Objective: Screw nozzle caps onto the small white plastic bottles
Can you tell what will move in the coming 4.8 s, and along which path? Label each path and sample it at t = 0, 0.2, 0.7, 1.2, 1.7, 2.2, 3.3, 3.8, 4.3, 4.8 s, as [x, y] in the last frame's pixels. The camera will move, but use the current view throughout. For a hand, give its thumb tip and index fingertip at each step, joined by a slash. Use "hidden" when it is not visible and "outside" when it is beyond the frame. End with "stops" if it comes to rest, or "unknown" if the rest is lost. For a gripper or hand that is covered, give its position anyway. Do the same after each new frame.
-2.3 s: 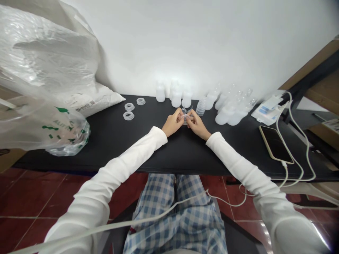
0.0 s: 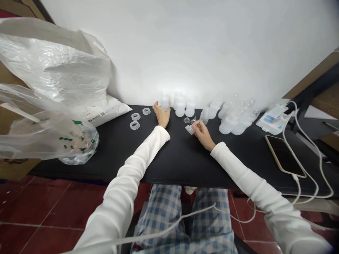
small white plastic bottle: [164, 102] [164, 101] [175, 122] [178, 129] [174, 135] [173, 135] [180, 130] [182, 129] [183, 127] [182, 134]
left hand: [168, 108]/[160, 102] [169, 104]/[161, 100] [171, 126]/[173, 118] [179, 134]/[181, 120] [179, 135]/[181, 136] [176, 131]/[182, 138] [184, 136]/[183, 125] [183, 132]/[185, 122] [183, 131]/[182, 122] [185, 139]/[183, 129]
right hand: [191, 125]/[194, 127] [191, 127]/[194, 128] [192, 125]/[194, 123] [194, 128]/[190, 129] [194, 132]/[189, 132] [193, 131]/[188, 131] [188, 136]/[188, 124] [188, 129]/[192, 129] [193, 122]/[195, 129] [203, 117]/[206, 107]

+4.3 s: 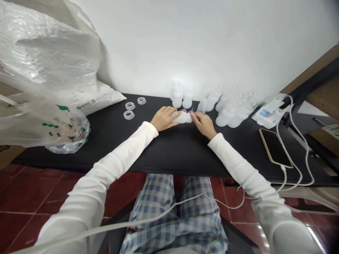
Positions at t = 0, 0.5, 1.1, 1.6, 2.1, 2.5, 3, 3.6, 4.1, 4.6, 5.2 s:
clear screw collar with nozzle: [190, 117] [190, 123] [186, 121] [186, 119] [189, 124] [191, 122] [190, 121] [196, 115] [219, 109] [219, 107] [219, 104]
small white plastic bottle: [180, 117] [179, 124] [175, 121] [174, 119] [177, 125] [180, 121] [179, 120] [186, 120] [210, 120] [211, 116] [211, 110]
clear dome cover: [203, 103] [205, 106] [216, 109] [193, 118] [195, 124] [196, 122] [194, 121] [201, 115] [225, 106] [224, 103] [223, 99]
left hand: [180, 122]/[180, 113] [181, 130]/[180, 120] [177, 127]/[175, 117] [175, 126]/[174, 115] [183, 126]/[180, 121] [183, 128]/[182, 116] [182, 127]/[181, 114] [188, 128]/[188, 116] [190, 122]/[193, 112] [187, 119]/[185, 107] [176, 113]/[175, 105]
right hand: [190, 113]/[192, 121] [201, 108]/[204, 98] [210, 111]/[221, 100] [189, 123]/[189, 115] [189, 121]/[190, 120] [196, 113]/[192, 121] [195, 113]/[197, 123] [191, 116]/[196, 112] [214, 105]/[224, 99] [210, 104]/[222, 92] [207, 109]/[212, 96]

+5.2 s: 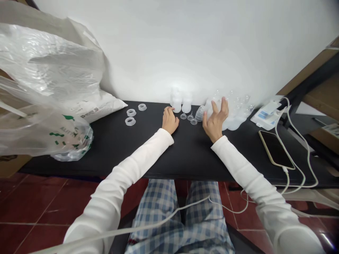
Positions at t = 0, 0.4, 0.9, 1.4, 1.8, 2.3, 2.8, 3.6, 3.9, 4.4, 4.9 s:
translucent screw ring: [130, 121] [130, 121] [130, 121] [130, 121] [134, 118] [179, 125] [179, 122] [184, 121] [185, 122] stops
clear silicone nozzle: [183, 116] [183, 116] [183, 116] [183, 116] [184, 118] [191, 118] [183, 123] [184, 120] [184, 121] stops
left hand: [176, 118]/[174, 110] [153, 116]/[148, 110] [154, 116]/[149, 112] [156, 116]/[150, 112] [152, 116]/[146, 110] [182, 128]/[183, 120] [178, 113]/[179, 116] [182, 113]/[185, 117] [183, 114]/[185, 118] [186, 122]/[183, 118] [187, 123]/[183, 121]
right hand: [205, 113]/[210, 100] [184, 126]/[178, 119] [181, 124]/[180, 116] [182, 123]/[181, 116] [184, 123]/[181, 118] [188, 118]/[188, 113] [179, 127]/[179, 119] [180, 125]/[182, 116] [181, 124]/[182, 117] [182, 124]/[184, 121] [183, 123]/[183, 123]

